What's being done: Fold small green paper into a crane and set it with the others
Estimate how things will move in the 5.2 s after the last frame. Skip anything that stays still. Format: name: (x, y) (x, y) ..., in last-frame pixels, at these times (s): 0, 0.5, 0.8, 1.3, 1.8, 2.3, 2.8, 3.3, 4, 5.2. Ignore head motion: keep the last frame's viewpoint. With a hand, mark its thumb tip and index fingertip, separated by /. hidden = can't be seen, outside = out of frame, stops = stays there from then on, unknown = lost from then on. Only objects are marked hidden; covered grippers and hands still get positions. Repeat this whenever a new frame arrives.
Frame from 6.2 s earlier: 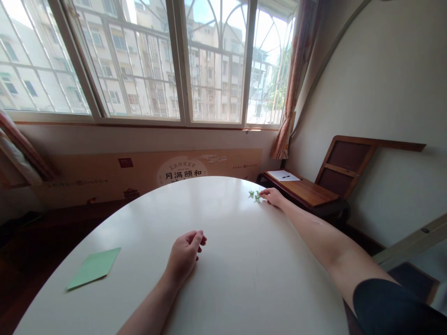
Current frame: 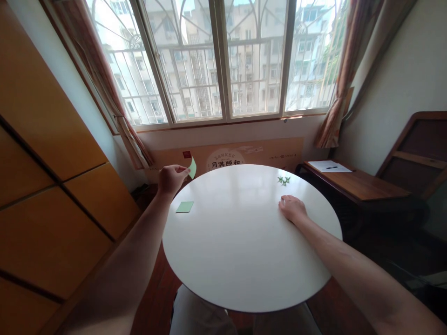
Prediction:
small green paper sheet: (193, 168) (238, 179) (240, 191) (247, 191) (244, 196) (244, 197) (240, 194) (243, 193) (249, 195) (246, 208)
left hand: (190, 171)/(188, 172) (234, 184)/(234, 184) (236, 192)/(237, 195) (240, 191)/(241, 197) (240, 193)/(240, 196) (240, 195)/(241, 196) (235, 195)/(235, 193) (240, 198)/(239, 197) (246, 205)/(245, 205) (245, 201)/(245, 204)
right hand: (278, 202)/(280, 198) (250, 187)/(248, 190) (247, 192)/(245, 197) (248, 191)/(246, 195) (245, 195)/(245, 200) (244, 197)/(245, 201) (249, 194)/(249, 187) (245, 197)/(249, 196) (250, 190)/(253, 183) (244, 204)/(246, 190)

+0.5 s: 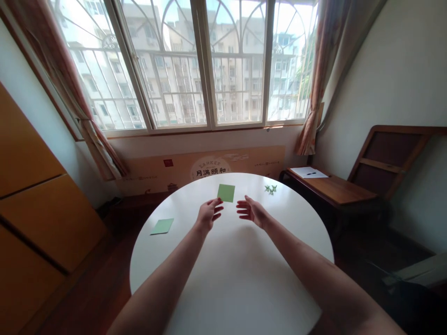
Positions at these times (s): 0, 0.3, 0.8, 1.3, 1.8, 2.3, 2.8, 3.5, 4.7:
small green paper sheet: (226, 193) (228, 206) (236, 205) (233, 212) (233, 213) (229, 210) (232, 209) (239, 211) (236, 226)
left hand: (222, 198)/(222, 198) (224, 207)/(225, 210) (228, 207)/(230, 212) (228, 209)/(229, 211) (229, 211)/(230, 212) (223, 211)/(223, 208) (229, 214)/(227, 213) (236, 223)/(235, 222) (234, 218)/(235, 220)
right hand: (239, 201)/(237, 204) (236, 207)/(234, 213) (237, 206)/(235, 210) (234, 211)/(234, 216) (233, 213)/(234, 217) (239, 209)/(238, 200) (235, 214)/(238, 212) (239, 205)/(243, 196) (233, 221)/(235, 204)

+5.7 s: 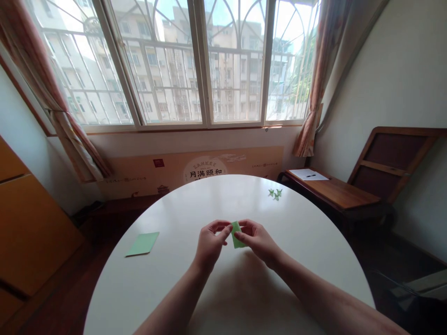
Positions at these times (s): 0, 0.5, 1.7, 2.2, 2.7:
small green paper sheet: (237, 234) (242, 231) (256, 220) (252, 220) (252, 220)
left hand: (233, 226)/(232, 226) (234, 224)/(232, 224) (212, 225)/(208, 217) (215, 229)/(210, 221) unknown
right hand: (234, 232)/(233, 229) (238, 228)/(237, 218) (257, 211)/(252, 209) (255, 211)/(249, 211) (254, 211)/(248, 211)

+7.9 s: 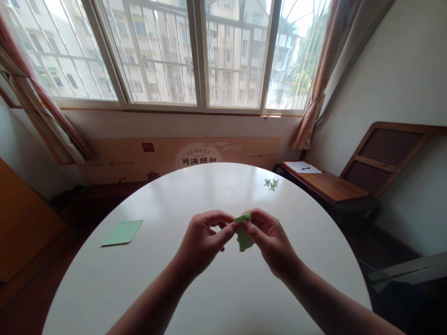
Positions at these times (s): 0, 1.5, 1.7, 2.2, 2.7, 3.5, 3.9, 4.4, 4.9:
small green paper sheet: (244, 233) (257, 251) (258, 253) (259, 254) (256, 255) stops
left hand: (241, 226)/(240, 228) (244, 237)/(249, 234) (244, 240)/(248, 239) (236, 238)/(239, 237) (236, 246)/(244, 242) (238, 245)/(243, 247) (238, 247)/(245, 246) (238, 243)/(242, 245) (234, 240)/(238, 243)
right hand: (242, 222)/(240, 225) (249, 239)/(249, 246) (250, 241)/(251, 250) (248, 241)/(251, 251) (245, 242)/(246, 253) (243, 242)/(245, 253) (242, 241)/(245, 254) (240, 245)/(244, 254) (242, 240)/(245, 249)

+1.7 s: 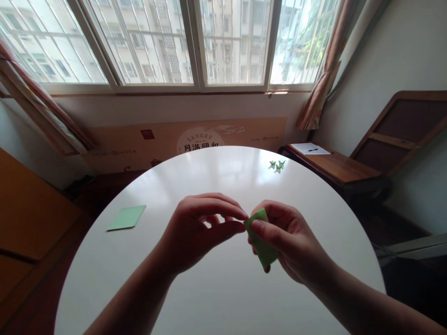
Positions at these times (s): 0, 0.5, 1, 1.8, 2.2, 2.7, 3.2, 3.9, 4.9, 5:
small green paper sheet: (261, 239) (263, 240) (259, 240) (256, 240) (256, 239) (256, 239) (257, 237) (257, 235) (252, 237) (250, 234)
left hand: (244, 224)/(250, 224) (235, 223)/(239, 221) (236, 231)/(244, 227) (238, 230)/(244, 232) (238, 232)/(246, 231) (238, 228)/(243, 230) (234, 224)/(237, 228) (242, 223)/(242, 231) (241, 220)/(240, 228) (241, 220)/(240, 228)
right hand: (252, 226)/(253, 235) (249, 226)/(253, 236) (246, 226)/(248, 237) (243, 227)/(246, 238) (243, 225)/(246, 239) (241, 230)/(246, 239) (243, 224)/(246, 234) (241, 223)/(243, 232) (246, 218)/(245, 217) (242, 222)/(241, 221)

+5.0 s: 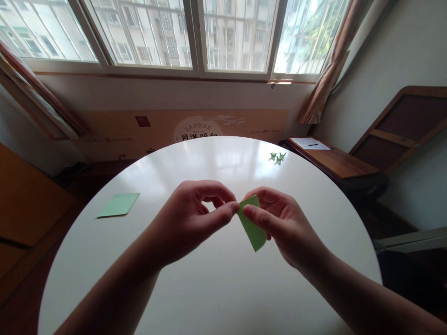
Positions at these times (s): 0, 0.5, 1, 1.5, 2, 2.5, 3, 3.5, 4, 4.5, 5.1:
small green paper sheet: (252, 223) (259, 224) (258, 226) (258, 226) (256, 223) (253, 223) (253, 191) (241, 200) (237, 208) (246, 218) (246, 210)
left hand: (242, 207)/(240, 216) (235, 208)/(242, 208) (242, 214)/(249, 213) (239, 212)/(244, 213) (230, 206)/(238, 205) (234, 209)/(237, 216) (232, 194)/(231, 202) (229, 195)/(231, 193) (246, 198)/(237, 204) (242, 196)/(242, 193) (247, 205)/(244, 208)
right hand: (243, 210)/(242, 209) (248, 208)/(252, 216) (245, 212)/(245, 217) (246, 210)/(247, 217) (241, 211)/(243, 216) (236, 214)/(240, 221) (244, 199)/(248, 205) (244, 208)/(245, 213) (249, 197)/(238, 212) (241, 214)/(229, 215) (247, 205)/(246, 203)

